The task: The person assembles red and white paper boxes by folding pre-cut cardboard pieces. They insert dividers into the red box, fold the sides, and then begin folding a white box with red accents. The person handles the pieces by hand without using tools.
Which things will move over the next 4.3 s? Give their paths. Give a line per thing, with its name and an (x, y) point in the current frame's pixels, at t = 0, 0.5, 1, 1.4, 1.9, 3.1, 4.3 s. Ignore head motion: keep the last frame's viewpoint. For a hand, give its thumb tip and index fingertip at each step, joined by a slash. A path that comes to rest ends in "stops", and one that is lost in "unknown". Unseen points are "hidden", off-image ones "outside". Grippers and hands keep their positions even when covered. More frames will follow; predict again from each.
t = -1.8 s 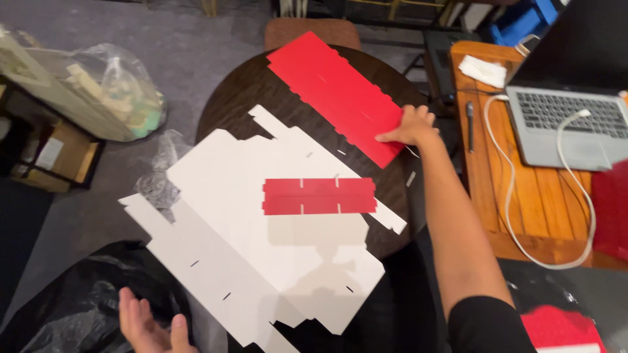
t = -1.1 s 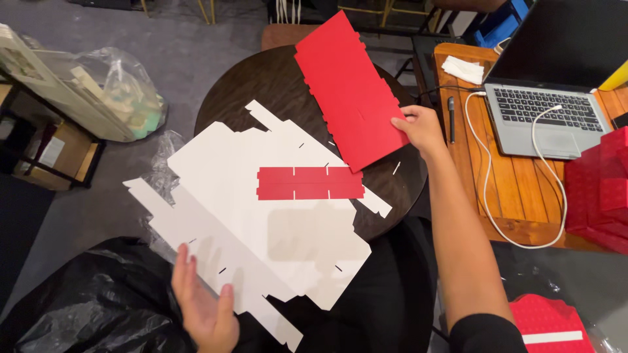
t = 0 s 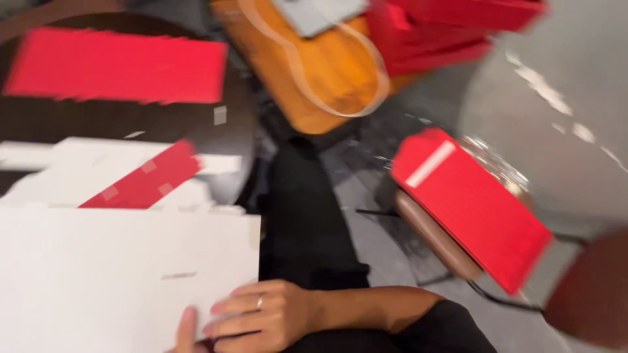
large red cardboard panel with white back and two slots: (118, 279) (217, 230) (178, 256) (11, 299) outside (181, 256) (256, 250)
small red slotted divider strip: (147, 179) (147, 179) (147, 179) (147, 179) (140, 186) (123, 169) (123, 169)
left hand: (205, 304)/(168, 266) (231, 255)/(207, 228) (183, 263)/(155, 244) (79, 348)/(35, 334) outside (171, 301)/(147, 289) (240, 320)/(155, 274)
right hand: (234, 343)/(224, 341) (329, 251)/(333, 216) (300, 268)/(291, 253) (266, 288)/(256, 282) (155, 200)/(121, 155) (303, 217)/(294, 199) (303, 230)/(295, 218)

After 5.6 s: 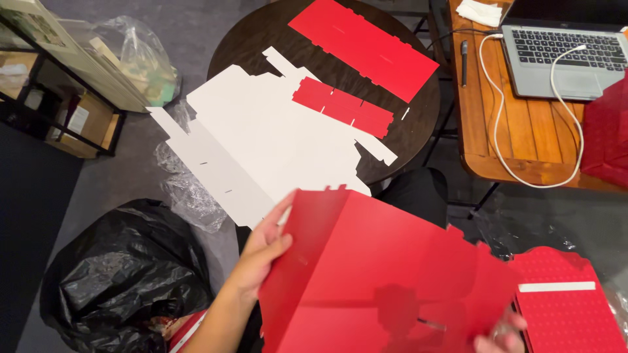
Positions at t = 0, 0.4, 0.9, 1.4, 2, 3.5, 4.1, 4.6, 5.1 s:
large red cardboard panel with white back and two slots: (378, 279) (368, 240) (365, 193) (362, 210) (506, 187) (462, 204) (458, 198) (494, 245) (343, 162)
left hand: (291, 232)/(299, 194) (284, 218)/(249, 165) (326, 240)/(284, 212) (317, 244)/(301, 192) (407, 313)/(443, 279) (337, 158)/(340, 150) (373, 179)/(383, 156) (326, 216)/(340, 206) (262, 179)/(278, 169)
right hand: (456, 352)/(479, 347) (440, 245)/(444, 223) (427, 270)/(449, 233) (399, 262)/(419, 224) (424, 263)/(413, 243) (403, 260)/(409, 235) (406, 258)/(407, 235) (427, 218)/(415, 197) (441, 207)/(427, 196)

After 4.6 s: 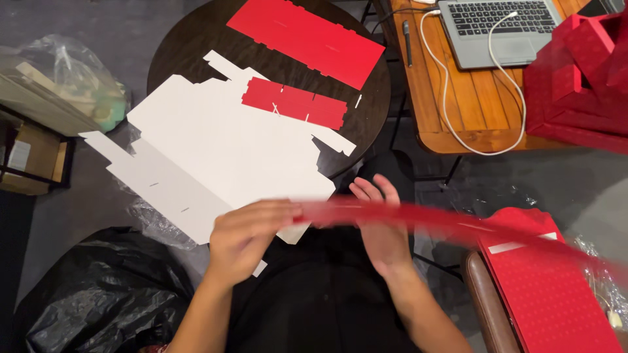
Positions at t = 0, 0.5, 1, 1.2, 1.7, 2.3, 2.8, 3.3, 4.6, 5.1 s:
large red cardboard panel with white back and two slots: (442, 224) (301, 164) (279, 164) (279, 161) (278, 161) (361, 172) (384, 193) (370, 200) (372, 175) (351, 187)
left hand: (283, 223)/(294, 212) (219, 194)/(235, 182) (259, 188)/(236, 159) (257, 189)/(240, 163) (258, 187)/(233, 157) (315, 224)/(308, 182) (342, 231)/(340, 205) (348, 221)/(349, 202) (317, 214)/(287, 165) (315, 227)/(312, 203)
right hand: (384, 207)/(372, 187) (402, 190)/(389, 182) (361, 237)/(356, 234) (352, 171)/(350, 154) (274, 125)/(281, 124) (389, 210)/(404, 156) (407, 237)/(413, 203) (385, 222)/(387, 199) (422, 147)/(423, 129) (370, 236)/(398, 200)

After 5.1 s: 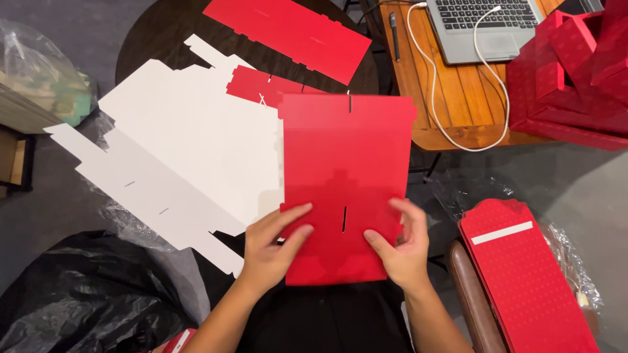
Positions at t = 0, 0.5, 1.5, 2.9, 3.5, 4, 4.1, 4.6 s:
large red cardboard panel with white back and two slots: (345, 186) (332, 196) (338, 202) (325, 256) (318, 261) (321, 247) (322, 247) (319, 211)
left hand: (310, 229)/(306, 204) (310, 245)/(310, 212) (298, 241)/(289, 201) (295, 236)/(298, 215) (311, 230)/(312, 213) (308, 219)/(309, 200) (309, 219)/(312, 200) (284, 238)/(277, 191)
right hand: (366, 236)/(393, 198) (358, 243)/(362, 211) (364, 251)/(367, 236) (375, 302)/(379, 285) (363, 280)/(369, 264) (357, 252)/(368, 235) (355, 247)/(366, 230) (363, 225)/(378, 214)

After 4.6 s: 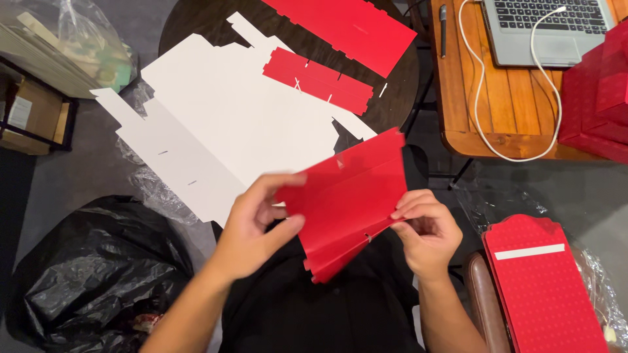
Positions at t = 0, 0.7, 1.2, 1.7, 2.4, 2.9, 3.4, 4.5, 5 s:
large red cardboard panel with white back and two slots: (345, 203) (348, 207) (312, 209) (320, 219) (307, 195) (300, 209) (272, 130) (276, 116) (276, 116)
small red slotted divider strip: (318, 81) (318, 81) (318, 81) (318, 81) (318, 81) (318, 81) (332, 78) (354, 242) (365, 239)
left hand: (308, 225)/(306, 177) (327, 271)/(330, 245) (293, 273)/(299, 210) (303, 270)/(301, 210) (242, 210)/(224, 174) (244, 207)/(229, 177) (219, 138)/(190, 105) (315, 255)/(325, 221) (321, 260)/(313, 205)
right hand: (388, 223)/(405, 214) (385, 243)/(402, 233) (348, 233)/(360, 223) (359, 239)/(368, 232) (350, 227)/(360, 219) (377, 140)/(365, 128) (339, 113)/(354, 72) (360, 267)/(395, 206) (346, 271)/(357, 205)

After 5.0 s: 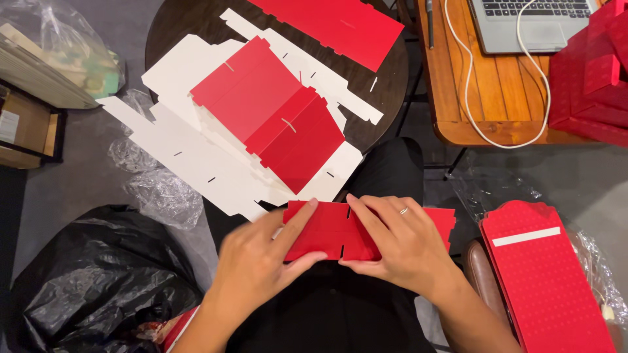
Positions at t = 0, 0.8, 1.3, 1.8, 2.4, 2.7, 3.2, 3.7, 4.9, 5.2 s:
large red cardboard panel with white back and two slots: (268, 113) (268, 113) (268, 113) (268, 113) (268, 113) (268, 113) (268, 113) (268, 113) (381, 172) (380, 177)
small red slotted divider strip: (363, 231) (354, 242) (346, 243) (326, 246) (341, 257) (338, 252) (337, 242) (351, 208) (399, 189) (395, 186)
left hand: (320, 256)/(310, 201) (324, 263)/(316, 233) (292, 257)/(300, 240) (299, 263)/(290, 245) (321, 254)/(302, 264) (319, 251)/(284, 258) (325, 240)/(291, 246) (244, 91)/(203, 64) (353, 204)/(359, 188) (360, 214)/(365, 197)
right hand: (346, 265)/(354, 198) (347, 270)/(344, 222) (354, 270)/(360, 215) (341, 256)/(357, 243) (340, 260)/(362, 249) (355, 249)/(382, 244) (358, 230)/(366, 208) (361, 195)/(361, 190) (406, 198)/(421, 196) (402, 204)/(413, 203)

